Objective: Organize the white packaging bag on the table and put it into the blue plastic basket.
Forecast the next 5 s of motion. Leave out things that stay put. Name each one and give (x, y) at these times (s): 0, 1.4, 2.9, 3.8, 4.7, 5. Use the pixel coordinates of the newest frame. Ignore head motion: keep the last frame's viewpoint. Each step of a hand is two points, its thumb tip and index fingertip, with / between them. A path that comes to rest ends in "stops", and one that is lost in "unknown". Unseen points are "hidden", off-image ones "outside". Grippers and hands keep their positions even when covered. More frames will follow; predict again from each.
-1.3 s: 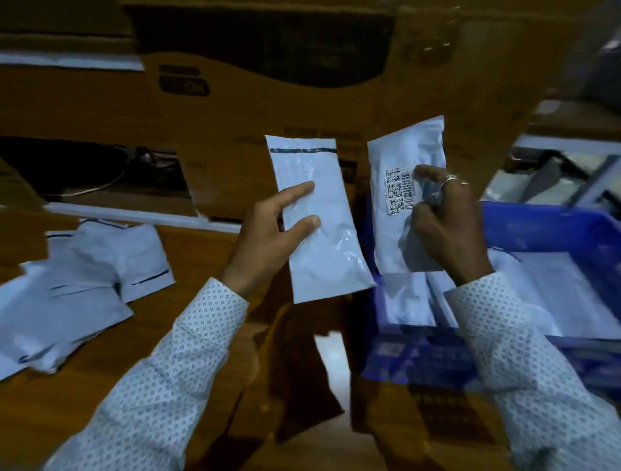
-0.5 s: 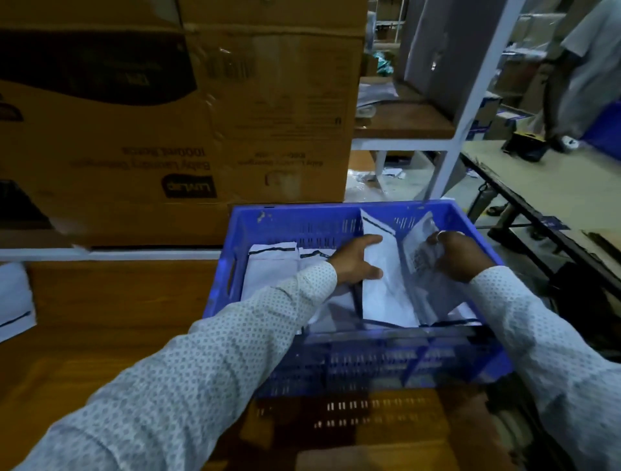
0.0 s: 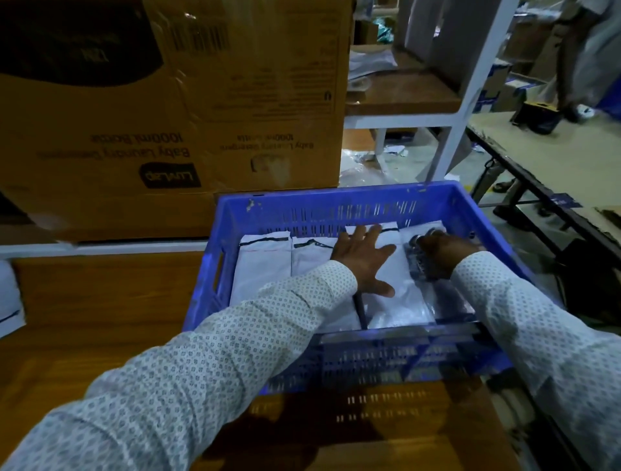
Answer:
white packaging bag: (393, 282) hidden hidden (409, 267) (409, 267) hidden
white packaging bag: outside outside outside (37, 279) (359, 260) (387, 267)
white packaging bag: (9, 299) (9, 299) (11, 317) (134, 208) (451, 234) (445, 254)
left hand: (392, 292)/(388, 246) outside outside (5, 277)/(27, 235) (353, 269)/(361, 223) (388, 277)/(391, 231)
right hand: (424, 260)/(419, 245) (49, 274)/(57, 294) outside (86, 234)/(79, 198) (475, 244)/(462, 207) (461, 265)/(451, 235)

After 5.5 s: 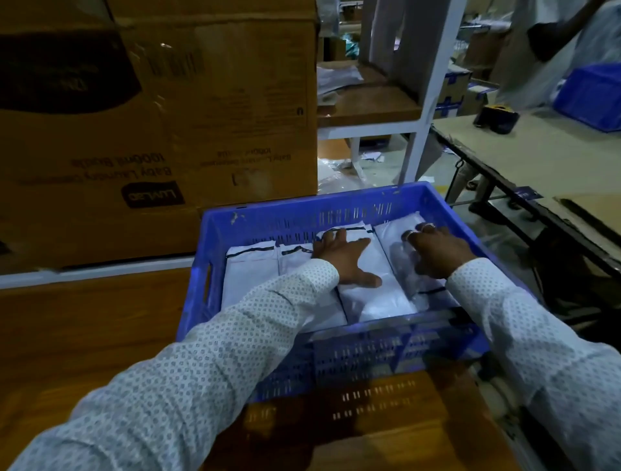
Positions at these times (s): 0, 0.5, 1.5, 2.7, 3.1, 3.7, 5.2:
white packaging bag: (369, 277) (370, 274) hidden hidden hidden hidden (363, 254)
white packaging bag: (412, 260) (411, 260) hidden hidden hidden hidden (379, 265)
white packaging bag: outside outside outside outside outside outside (252, 289)
white packaging bag: outside outside outside outside outside outside (300, 287)
left hand: (377, 285)/(365, 237) (374, 281)/(365, 236) outside outside outside outside (256, 322)/(256, 273)
right hand: (420, 262)/(406, 234) (405, 272)/(399, 240) outside outside outside outside (308, 321)/(292, 268)

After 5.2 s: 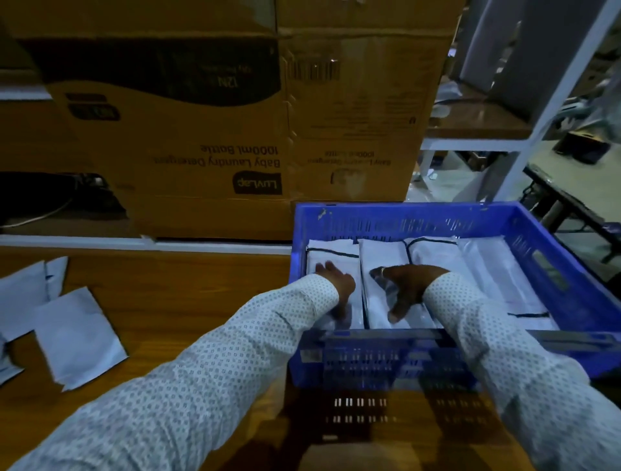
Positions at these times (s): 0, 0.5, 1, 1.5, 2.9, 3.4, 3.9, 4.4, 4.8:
white packaging bag: (335, 282) (327, 294) (327, 294) (327, 294) (327, 294) (327, 294) (327, 294) hidden hidden
white packaging bag: outside outside outside outside (27, 317) (143, 260) (316, 242) (337, 277) (336, 281)
white packaging bag: (80, 337) (80, 337) (80, 337) (65, 337) (86, 319) (188, 245) (389, 241) (388, 282) (391, 287)
left hand: (340, 313)/(339, 267) (333, 253)/(334, 246) (117, 276)/(120, 264) outside outside (104, 266)/(105, 241) (306, 249)/(301, 210) (330, 288)/(330, 274) (334, 312)/(345, 265)
right hand: (394, 320)/(375, 267) (366, 261)/(374, 235) (184, 267)/(190, 269) (66, 328)/(80, 322) (91, 307)/(88, 306) (185, 246)/(182, 215) (396, 228)/(397, 192) (387, 273)/(395, 250) (395, 314)/(377, 254)

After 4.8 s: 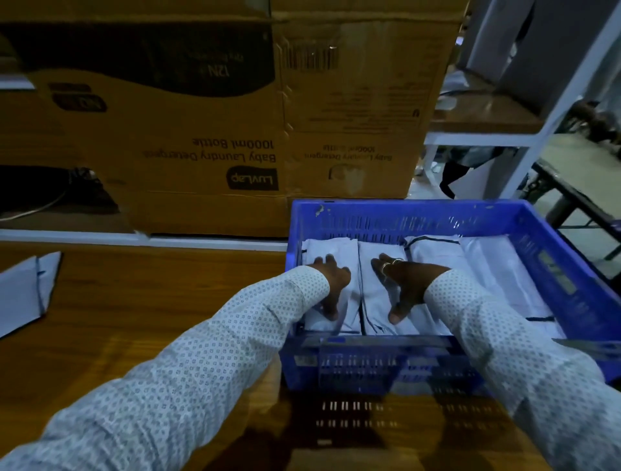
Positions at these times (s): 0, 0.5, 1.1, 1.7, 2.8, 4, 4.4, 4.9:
white packaging bag: outside outside outside outside outside (236, 224) (352, 232) (447, 274)
white packaging bag: (19, 295) (19, 295) (19, 295) (19, 295) (18, 281) (297, 208) (425, 217) (512, 264)
left hand: (331, 314)/(343, 264) (340, 288)/(337, 260) (85, 282)/(85, 266) outside outside (217, 231)/(211, 192) (359, 241)/(352, 205) (441, 279)/(433, 235)
right hand: (394, 317)/(376, 254) (369, 286)/(372, 241) (163, 266)/(173, 268) (9, 321)/(16, 317) (21, 291)/(11, 270) (305, 214)/(313, 184) (442, 232)/(446, 192) (535, 271)/(524, 239)

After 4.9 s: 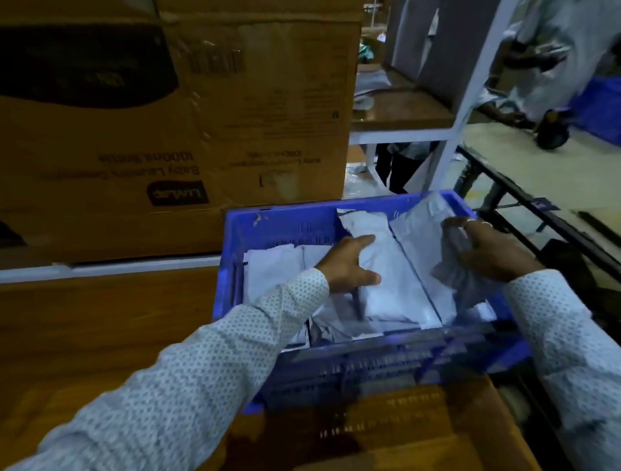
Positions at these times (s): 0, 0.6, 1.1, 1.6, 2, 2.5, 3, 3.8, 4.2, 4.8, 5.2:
white packaging bag: (441, 254) (437, 267) (439, 274) stops
white packaging bag with barcode: outside outside outside outside outside outside outside outside (55, 282) (279, 280) (271, 291)
white packaging bag: outside outside outside outside outside outside outside outside (172, 245) (343, 266) (331, 280)
left hand: (378, 278)/(369, 234) (398, 299)/(385, 249) (347, 248)/(339, 231) (69, 284)/(80, 293) outside outside outside outside (52, 286)/(57, 257) (265, 286)/(275, 265) (283, 297)/(299, 255)
right hand: (461, 259)/(450, 229) (431, 291)/(419, 253) (400, 233)/(407, 225) (161, 258)/(177, 265) outside outside outside outside (171, 242)/(162, 238) (361, 264)/(353, 249) (339, 296)/(340, 269)

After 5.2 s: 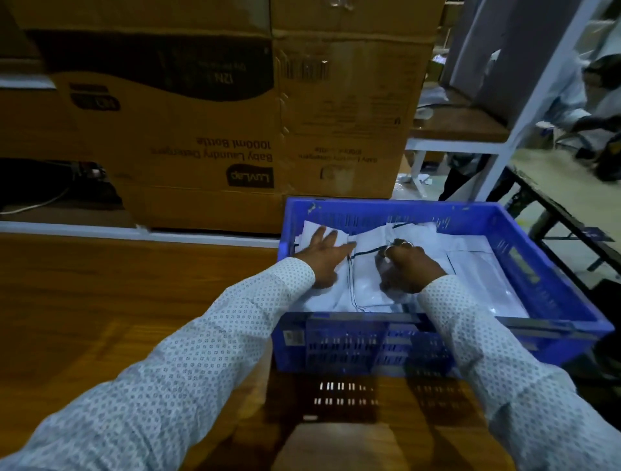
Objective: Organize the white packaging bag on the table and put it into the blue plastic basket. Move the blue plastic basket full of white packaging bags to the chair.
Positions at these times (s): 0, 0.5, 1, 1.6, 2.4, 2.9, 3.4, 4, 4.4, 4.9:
blue plastic basket: (427, 289) (427, 289) (427, 289) (427, 289) (397, 289) (441, 301) (606, 414) outside outside outside
left hand: (330, 274)/(348, 240) (339, 286)/(328, 266) (329, 246)/(329, 231) (320, 262)/(310, 233) (307, 260)/(303, 254) (337, 252)/(340, 242) (478, 293)/(497, 301) outside outside outside
right hand: (381, 280)/(383, 258) (371, 297)/(363, 269) (361, 264)/(366, 246) (465, 264)/(486, 251) (548, 280)/(552, 276) outside outside unknown

